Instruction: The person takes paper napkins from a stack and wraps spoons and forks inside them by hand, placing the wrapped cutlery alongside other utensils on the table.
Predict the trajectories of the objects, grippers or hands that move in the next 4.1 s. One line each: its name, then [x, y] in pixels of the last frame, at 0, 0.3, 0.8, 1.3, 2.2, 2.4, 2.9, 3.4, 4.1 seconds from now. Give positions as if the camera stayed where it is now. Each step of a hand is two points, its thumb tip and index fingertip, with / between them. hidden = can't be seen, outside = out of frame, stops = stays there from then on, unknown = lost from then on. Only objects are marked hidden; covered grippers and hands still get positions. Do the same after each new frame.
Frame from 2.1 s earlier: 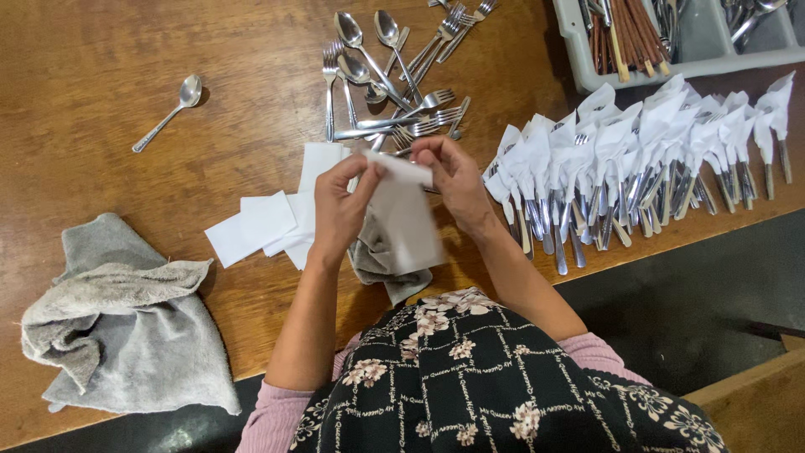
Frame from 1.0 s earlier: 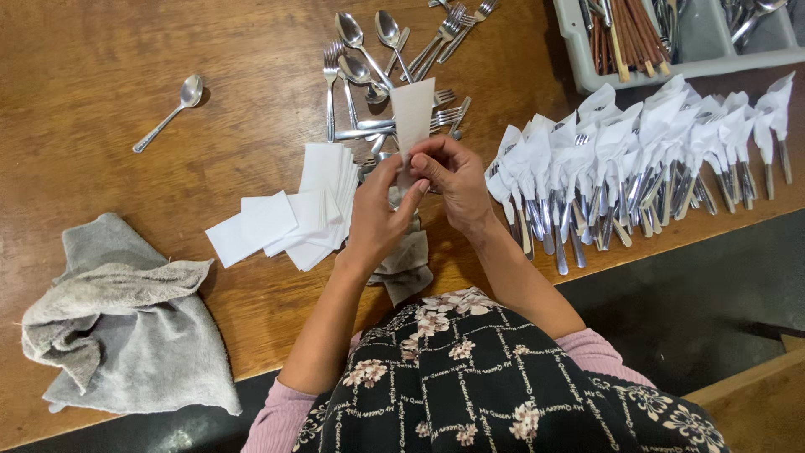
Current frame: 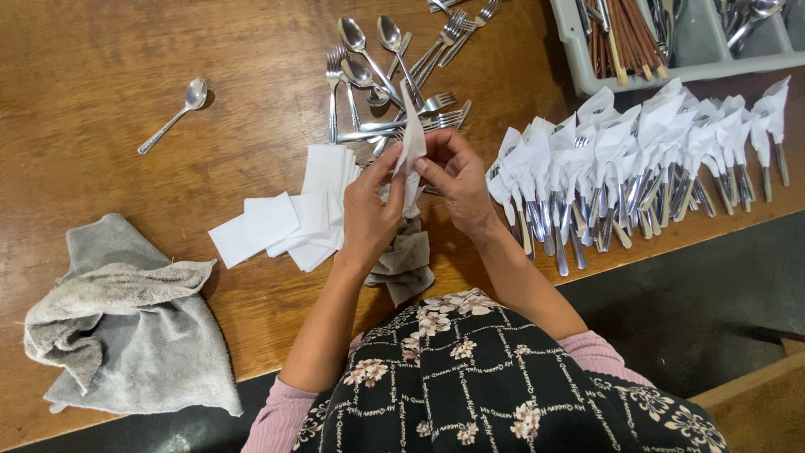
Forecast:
white paper napkin: [411, 148] [407, 175] [413, 172] [405, 209] [400, 204] [403, 197] [403, 186] [390, 148] [392, 150]
left hand: [403, 174]/[401, 143] [384, 178]/[391, 170] [374, 168]/[378, 160] [363, 179]/[374, 174] [353, 170]/[361, 151] [337, 155]/[353, 145] [368, 172]/[363, 161] [369, 179]/[369, 158] [373, 190]/[371, 163]
right hand: [419, 163]/[419, 146] [449, 146]/[449, 127] [429, 183]/[427, 160] [444, 165]/[444, 161] [438, 164]/[432, 163] [442, 161]/[434, 159] [442, 157]/[435, 155] [401, 227]/[386, 224] [411, 220]/[392, 216]

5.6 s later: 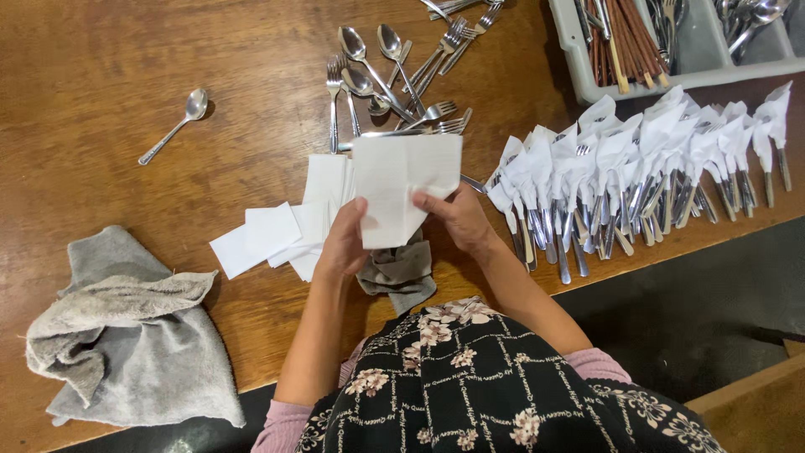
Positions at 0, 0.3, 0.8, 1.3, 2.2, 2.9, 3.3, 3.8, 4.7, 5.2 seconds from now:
white paper napkin: [405, 182] [393, 184] [356, 177] [352, 178] [348, 177] [382, 192] [381, 202] [372, 204] [351, 204] [346, 188]
metal spoon: [399, 65] [399, 65] [399, 65] [398, 64] [375, 120] [395, 197] [395, 205] [379, 222] [363, 227] [356, 205]
metal fork: [411, 123] [411, 123] [411, 123] [411, 123] [411, 123] [411, 123] [411, 123] [411, 123] [412, 127] [454, 83]
left hand: [360, 198]/[379, 191] [395, 208]/[391, 199] [364, 195]/[356, 183] [357, 192]/[353, 187] [355, 191]/[352, 185] [386, 209]/[384, 202] [326, 215]/[376, 210] [367, 217]/[367, 205] [336, 210]/[342, 210] [336, 192]/[344, 190]
right hand: [422, 194]/[418, 179] [407, 204]/[407, 200] [439, 108]/[437, 110] [405, 88]/[417, 87] [397, 147]/[397, 143] [417, 212]/[418, 206] [415, 219]/[413, 211] [401, 231]/[397, 225] [391, 139]/[395, 133] [469, 87]/[478, 41]

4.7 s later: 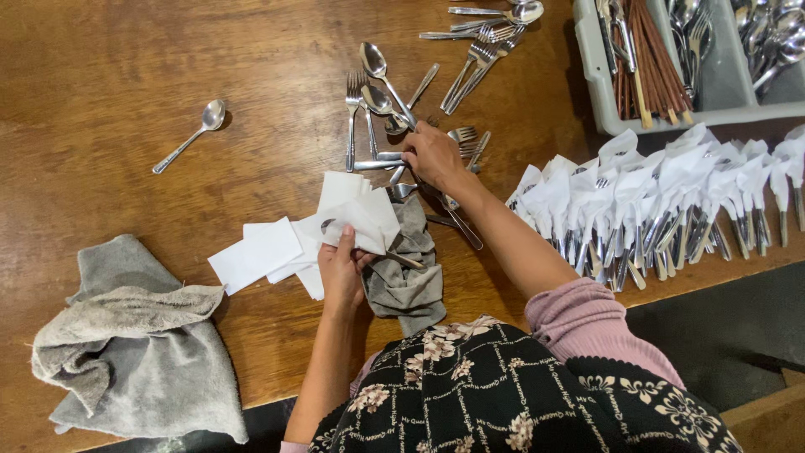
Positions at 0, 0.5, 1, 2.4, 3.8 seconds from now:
white paper napkin: [362, 220] [358, 204] [380, 182] [361, 188] [371, 179]
metal spoon: [375, 247] [369, 224] [391, 205] [394, 220] [401, 225]
metal fork: [426, 147] [479, 117] [399, 206] [396, 219] [401, 225]
left hand: [347, 226]/[353, 226] [348, 209]/[355, 206] [340, 192]/[368, 179] [364, 186]/[371, 173] [384, 201]/[395, 204]
right hand: [403, 155]/[408, 150] [489, 115]/[500, 71] [441, 209]/[444, 204] [409, 234]/[400, 210] [410, 233]/[403, 252]

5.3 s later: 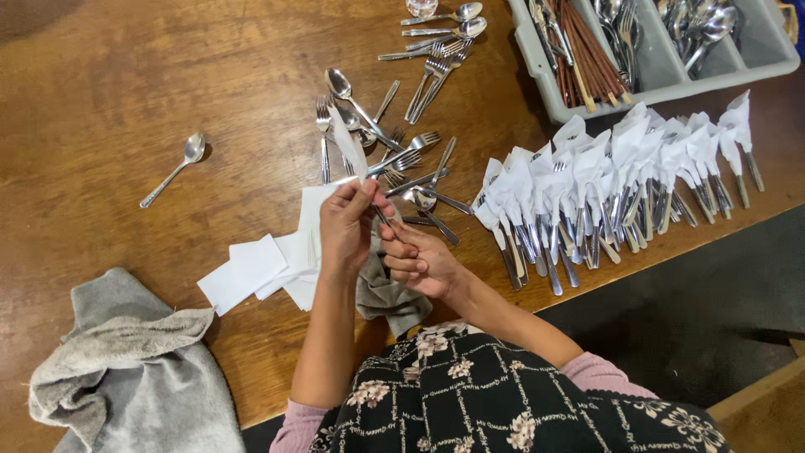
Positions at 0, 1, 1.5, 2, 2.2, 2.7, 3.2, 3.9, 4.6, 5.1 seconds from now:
white paper napkin: [352, 151] [437, 167] [475, 173] [549, 155] [542, 157] [545, 165] stops
metal spoon: [374, 201] [443, 217] [486, 207] [550, 189] [547, 189] hidden hidden hidden hidden hidden
metal fork: [374, 200] [444, 216] [487, 206] [550, 187] [547, 187] hidden hidden hidden hidden hidden
white paper napkin: [243, 274] [243, 274] [243, 274] [243, 274] [243, 274] [236, 259] [276, 235] [344, 208] [374, 207] [365, 201]
left hand: [366, 183]/[376, 190] [441, 203]/[451, 209] [466, 216]/[470, 210] [354, 210]/[357, 200] [307, 218]/[304, 207] [251, 259]/[240, 238] [258, 240]/[250, 241] [336, 198]/[331, 192] [337, 201]/[320, 178] [388, 217]/[362, 177]
right hand: [394, 219]/[387, 233] [457, 235]/[442, 243] [484, 217]/[477, 212] [542, 188]/[550, 183] [532, 188]/[544, 176] [529, 175]/[544, 155] [436, 180]/[433, 165] [359, 217]/[353, 217] [398, 199]/[398, 199] [382, 240]/[380, 228]

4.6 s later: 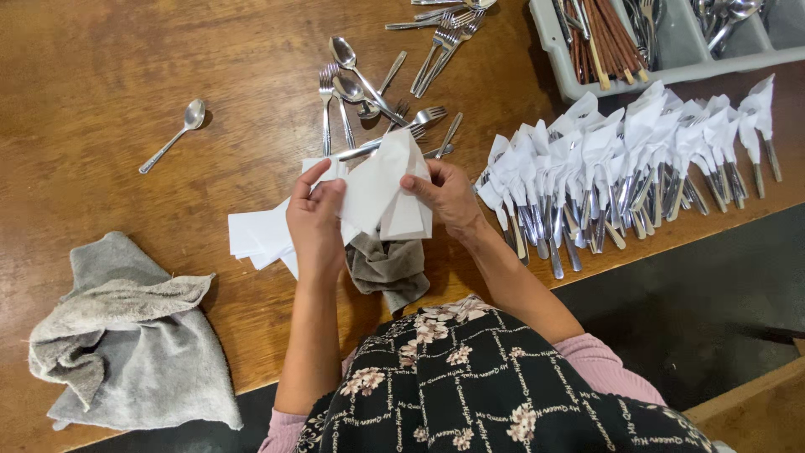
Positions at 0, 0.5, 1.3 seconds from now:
white paper napkin: [384, 189] [375, 183] [406, 175]
left hand: [346, 182]/[329, 157] [397, 201]/[372, 159] [368, 191]/[377, 183]
right hand: [408, 183]/[407, 183] [389, 224]/[388, 211] [430, 182]/[429, 167]

